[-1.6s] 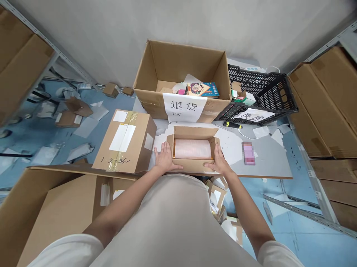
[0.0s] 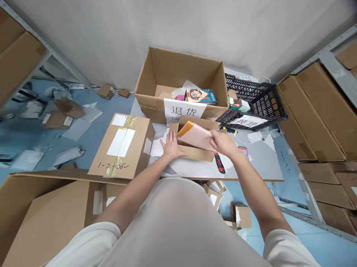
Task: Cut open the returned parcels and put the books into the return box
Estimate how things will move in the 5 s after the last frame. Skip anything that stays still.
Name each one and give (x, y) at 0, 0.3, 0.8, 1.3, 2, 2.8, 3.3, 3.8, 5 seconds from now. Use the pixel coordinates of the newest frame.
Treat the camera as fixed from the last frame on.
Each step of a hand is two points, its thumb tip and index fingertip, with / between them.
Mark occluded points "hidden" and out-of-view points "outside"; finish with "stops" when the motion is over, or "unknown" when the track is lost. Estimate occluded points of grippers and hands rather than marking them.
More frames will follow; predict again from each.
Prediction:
small open cardboard box: (194, 142) (189, 134) stops
yellow book: (196, 136) (207, 134) (189, 156) (193, 162) (220, 144) (207, 142) (217, 161) (198, 142) (204, 142)
white foam wrapping sheet: (197, 137) (207, 136) (189, 155) (194, 161) hidden hidden hidden hidden hidden
left hand: (187, 154)/(174, 132) (204, 171)/(192, 143) (173, 152)/(176, 146) (171, 150)/(173, 151) unknown
right hand: (213, 140)/(211, 137) (216, 147)/(215, 139) (214, 161)/(210, 152) (209, 164)/(205, 157) (229, 155)/(232, 148) (227, 138)/(224, 135) (225, 126)/(217, 117) (214, 123)/(213, 124) (225, 122)/(222, 120)

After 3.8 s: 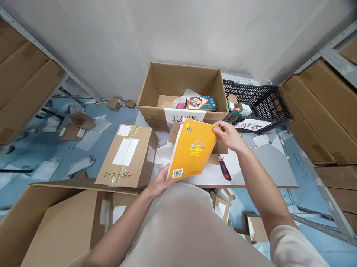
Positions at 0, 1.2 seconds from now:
right hand: (212, 129)/(212, 129) (222, 127)/(220, 125)

